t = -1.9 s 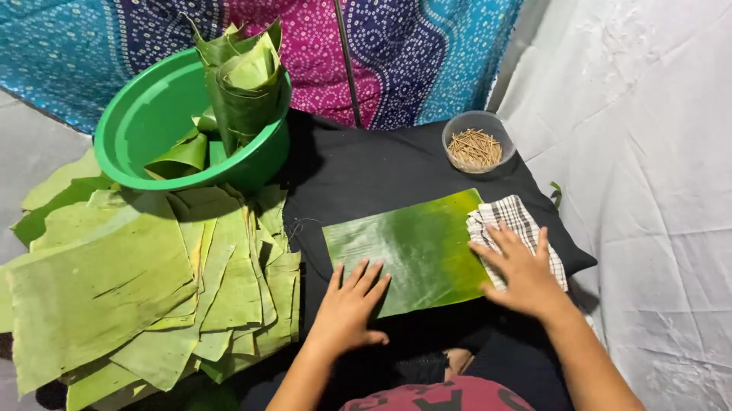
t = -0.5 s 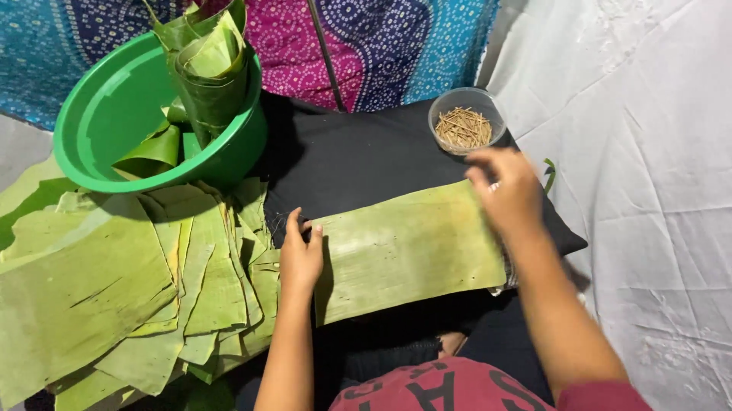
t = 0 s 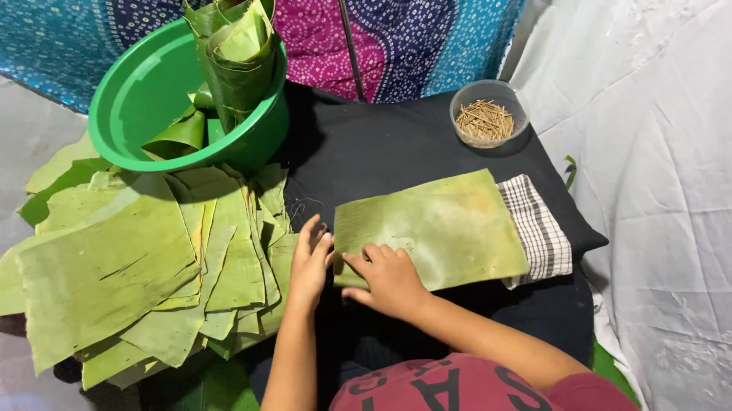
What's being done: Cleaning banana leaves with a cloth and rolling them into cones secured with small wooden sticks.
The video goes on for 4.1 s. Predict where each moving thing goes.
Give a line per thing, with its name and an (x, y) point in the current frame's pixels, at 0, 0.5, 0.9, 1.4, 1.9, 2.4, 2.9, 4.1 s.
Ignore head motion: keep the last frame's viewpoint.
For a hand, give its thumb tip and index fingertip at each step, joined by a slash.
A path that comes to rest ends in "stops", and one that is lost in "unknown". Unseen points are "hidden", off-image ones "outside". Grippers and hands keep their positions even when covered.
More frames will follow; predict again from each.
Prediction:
glossy banana leaf with a yellowish end: (426, 232) (431, 229) (417, 250) (407, 265) (402, 282) (423, 267) (420, 296) (402, 279)
left hand: (326, 235)/(316, 216) (414, 285)/(363, 230) (399, 281)/(352, 237) (357, 291)/(350, 239) (367, 305)/(357, 257) (358, 297)/(364, 286) (371, 330)/(381, 267) (356, 292)/(345, 282)
right hand: (346, 294)/(348, 257) (403, 245)/(399, 235) (409, 238)/(407, 218) (397, 244)/(396, 236) (403, 268)/(396, 265) (419, 224)/(417, 221) (430, 270)/(437, 270) (461, 275)/(444, 199)

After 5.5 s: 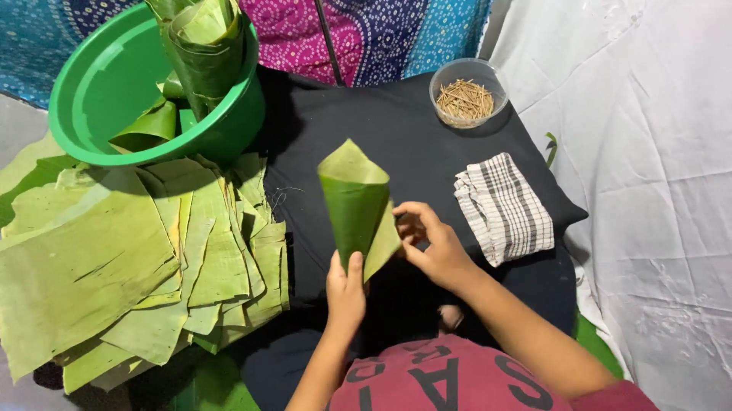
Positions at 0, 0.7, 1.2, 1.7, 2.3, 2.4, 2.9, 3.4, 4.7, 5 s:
glossy banana leaf with a yellowish end: (357, 211) (379, 208) (394, 208) (418, 200) (410, 193) (404, 190) (400, 193) (372, 204) (419, 174) (408, 184)
small wooden stick: hidden hidden hidden hidden hidden hidden hidden (413, 213) (436, 183) (430, 194)
left hand: (355, 255)/(354, 242) (371, 262)/(376, 246) (387, 259)/(354, 218) (422, 261)/(417, 180) (417, 225)/(435, 168) (411, 216)/(423, 189) (411, 212)/(410, 199) (388, 218)/(381, 203) (417, 181)/(408, 158) (413, 193)/(405, 171)
right hand: (403, 244)/(397, 211) (380, 222)/(384, 215) (407, 237)/(382, 190) (417, 258)/(418, 231) (454, 123)/(453, 108) (464, 128)/(462, 126) (467, 117)/(474, 126) (429, 221)/(441, 229) (446, 186)/(439, 193) (437, 196)/(432, 202)

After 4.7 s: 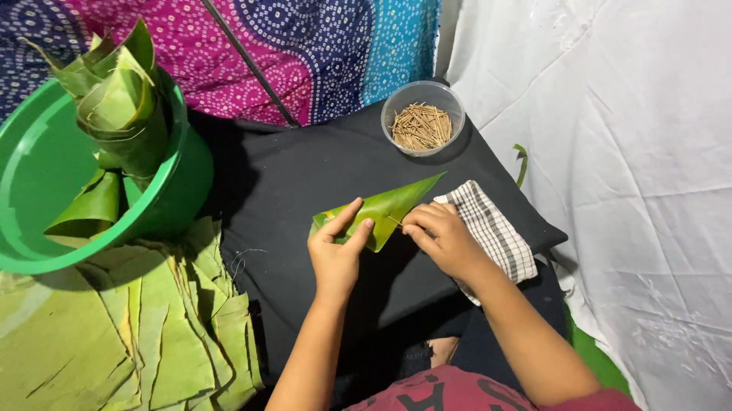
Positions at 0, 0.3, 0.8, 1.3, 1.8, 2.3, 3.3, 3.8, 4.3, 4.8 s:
glossy banana leaf with a yellowish end: (375, 215) (363, 251) (356, 267) (342, 318) (291, 369) (270, 372) (312, 312) (323, 348) (295, 307) (270, 333)
small wooden stick: (396, 220) (390, 235) (389, 238) (387, 271) (361, 289) (353, 277) (372, 263) hidden hidden hidden
left hand: (373, 224)/(360, 200) (370, 238)/(358, 215) (373, 241)/(361, 214) (371, 286)/(336, 192) (349, 292)/(300, 193) (340, 280)/(279, 199) (323, 258)/(262, 211) (342, 303)/(328, 267) (344, 304)/(314, 266) (334, 276)/(334, 250)
right hand: (406, 224)/(400, 231) (396, 237)/(393, 242) (391, 236)/(393, 250) (387, 300)/(379, 247) (366, 327)/(356, 252) (362, 304)/(369, 277) (366, 296)/(369, 268) (349, 305)/(355, 272) (356, 299)/(367, 269) (318, 343)/(322, 300)

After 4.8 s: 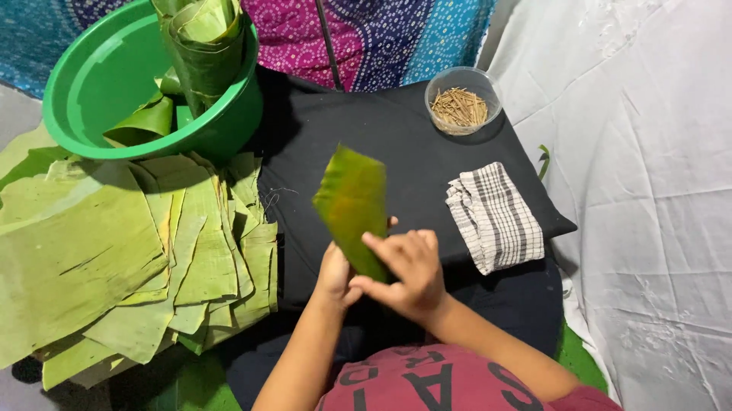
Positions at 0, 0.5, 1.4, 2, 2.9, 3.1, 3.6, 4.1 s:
glossy banana leaf with a yellowish end: (355, 211) (365, 213) outside outside stops
left hand: (367, 228)/(368, 208) (346, 251)/(334, 221) (229, 43)/outside (184, 127)/(166, 81) (225, 147)/(217, 130) (249, 136)/(240, 124) (227, 173)/(202, 143) (211, 256)/(189, 227)
right hand: (350, 277)/(363, 236) (362, 267)/(370, 240) (227, 35)/(276, 24) (245, 108)/(247, 67) (291, 74)/(270, 63) (297, 76)/(274, 43) (275, 196)/(272, 191) (254, 233)/(263, 234)

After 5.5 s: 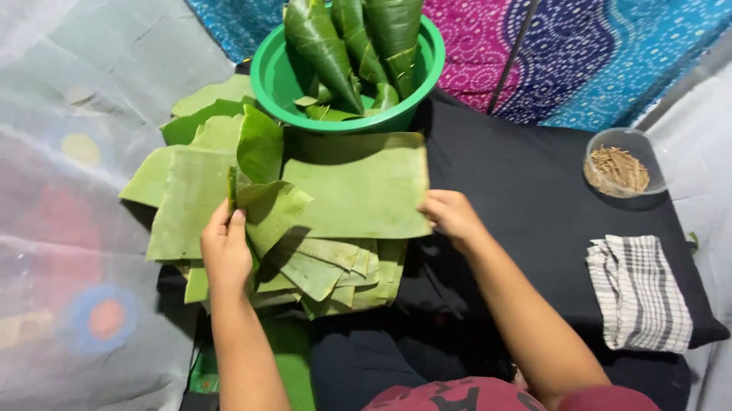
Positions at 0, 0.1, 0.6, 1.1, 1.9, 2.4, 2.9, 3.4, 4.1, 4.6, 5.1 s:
pale green rectangular banana leaf: (349, 186) (381, 191) (484, 238) (490, 243) (515, 259) (523, 260) (519, 260) (519, 261) (522, 259) (519, 261) (524, 258)
white checkered cloth: (638, 292) (638, 292) (638, 292) (608, 294) (562, 266) (492, 258) (555, 258) (541, 255) (494, 267) (557, 266) (494, 256)
bunch of torn banana leaf pieces: (263, 194) (279, 197) (341, 230) stops
left hand: (239, 213)/(236, 196) (251, 213)/(248, 196) (469, 284)/(472, 251) (484, 290)/(490, 261) (470, 286)/(474, 261) (433, 268)/(430, 239) (435, 271)/(432, 238) (435, 270)/(427, 232) (430, 268)/(426, 232) (431, 266)/(431, 233) (425, 260)/(426, 223)
right hand: (420, 207)/(417, 206) (469, 209)/(462, 200) (586, 282)/(587, 288) (613, 276)/(633, 274) (580, 240)/(602, 234) (452, 262)/(454, 232) (514, 247)/(530, 220) (514, 241)/(503, 221) (455, 256)/(454, 231) (521, 242)/(543, 221) (510, 238)/(510, 216)

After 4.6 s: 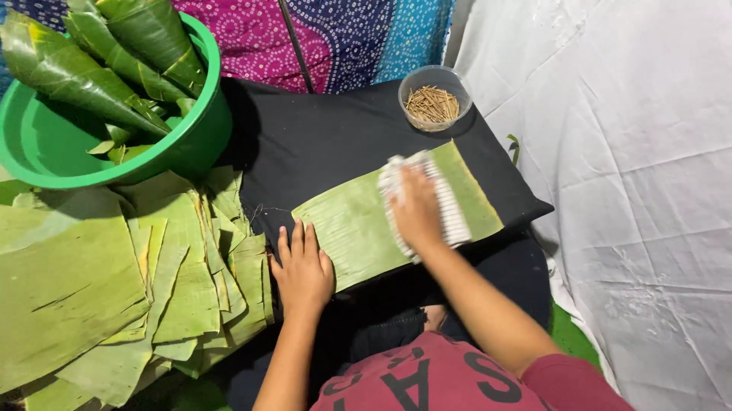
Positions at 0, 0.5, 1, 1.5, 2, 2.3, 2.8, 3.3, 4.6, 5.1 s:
pale green rectangular banana leaf: (396, 215) (397, 211) (395, 212) (394, 210) (394, 210) (396, 214) (392, 252) (325, 244) (390, 207) (383, 213)
white checkered cloth: (423, 205) (366, 222) (424, 199) (421, 193) (512, 180) (507, 182) (508, 178) (505, 174) (368, 210) (459, 184)
left hand: (322, 255)/(310, 225) (314, 253)/(298, 219) (316, 254)/(309, 224) (313, 253)/(307, 223) (430, 252)/(428, 216) (433, 250)/(445, 228) (368, 276)/(373, 285) (317, 240)/(312, 241) (333, 245)/(320, 224) (345, 248)/(320, 223)
right hand: (392, 197)/(401, 170) (377, 199)/(370, 179) (390, 201)/(394, 175) (399, 197)/(390, 169) (528, 179)/(513, 150) (483, 187)/(476, 162) (453, 199)/(456, 164) (490, 202)/(502, 174) (329, 231)/(316, 195) (421, 182)/(431, 154)

